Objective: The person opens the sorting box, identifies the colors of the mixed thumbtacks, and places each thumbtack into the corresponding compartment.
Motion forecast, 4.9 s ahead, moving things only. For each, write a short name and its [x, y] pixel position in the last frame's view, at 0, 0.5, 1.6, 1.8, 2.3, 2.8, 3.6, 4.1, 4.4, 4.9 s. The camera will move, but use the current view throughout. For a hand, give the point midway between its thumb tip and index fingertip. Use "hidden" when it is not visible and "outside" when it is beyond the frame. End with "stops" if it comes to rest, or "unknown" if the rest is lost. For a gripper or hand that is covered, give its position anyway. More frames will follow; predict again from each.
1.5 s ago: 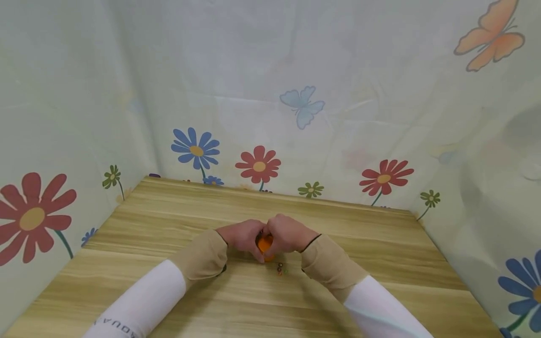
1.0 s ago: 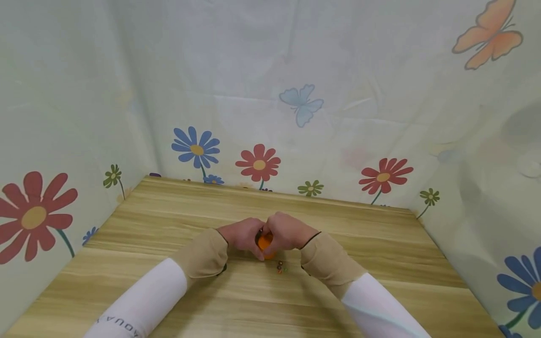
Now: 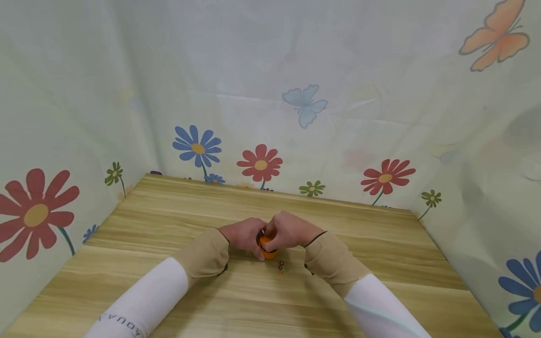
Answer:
round orange tin lid: [268, 241] [270, 241] [278, 237] [280, 235] [282, 234] [287, 233] [291, 237] [295, 238] stops
right hand: [272, 243] [272, 240] [282, 238] [284, 236] [283, 234] [288, 234] [293, 237] [296, 236] [296, 238] [296, 241]

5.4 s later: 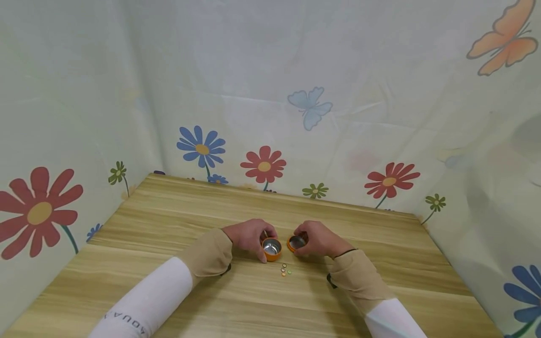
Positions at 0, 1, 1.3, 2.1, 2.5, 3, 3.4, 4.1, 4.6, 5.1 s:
right hand: [298, 241] [292, 241] [291, 248] [290, 254] [290, 255] [290, 260] [288, 260] [286, 255] [287, 250] [289, 244]

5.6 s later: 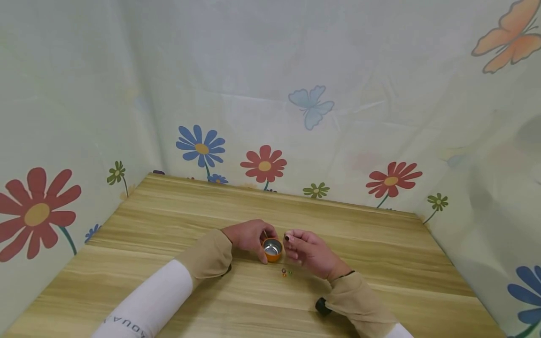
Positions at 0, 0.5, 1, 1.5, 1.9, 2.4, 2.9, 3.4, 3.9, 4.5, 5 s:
black thumbtack: [287, 238] [294, 235] [295, 236] [295, 236] [296, 235] [295, 235] [290, 233] [279, 232] [273, 235] hidden hidden
right hand: [291, 240] [297, 237] [297, 237] [299, 236] [298, 236] [297, 236] [295, 235] [285, 234] [279, 234] [275, 240] [275, 241]

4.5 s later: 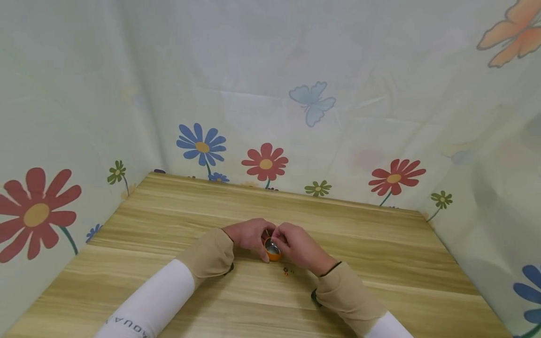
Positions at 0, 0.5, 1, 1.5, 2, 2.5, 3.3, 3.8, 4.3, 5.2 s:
right hand: [277, 239] [276, 240] [276, 242] [277, 244] [277, 244] [276, 243] [288, 249] [290, 263] [291, 264] [283, 246]

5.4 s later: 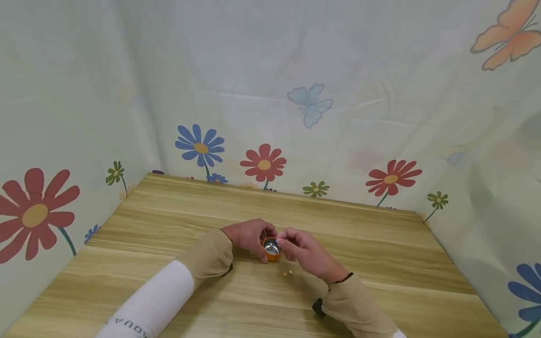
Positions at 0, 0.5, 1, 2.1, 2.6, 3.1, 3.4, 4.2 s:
blue thumbtack: [277, 241] [279, 239] [287, 233] [297, 232] stops
right hand: [283, 242] [284, 239] [293, 236] [299, 233] stops

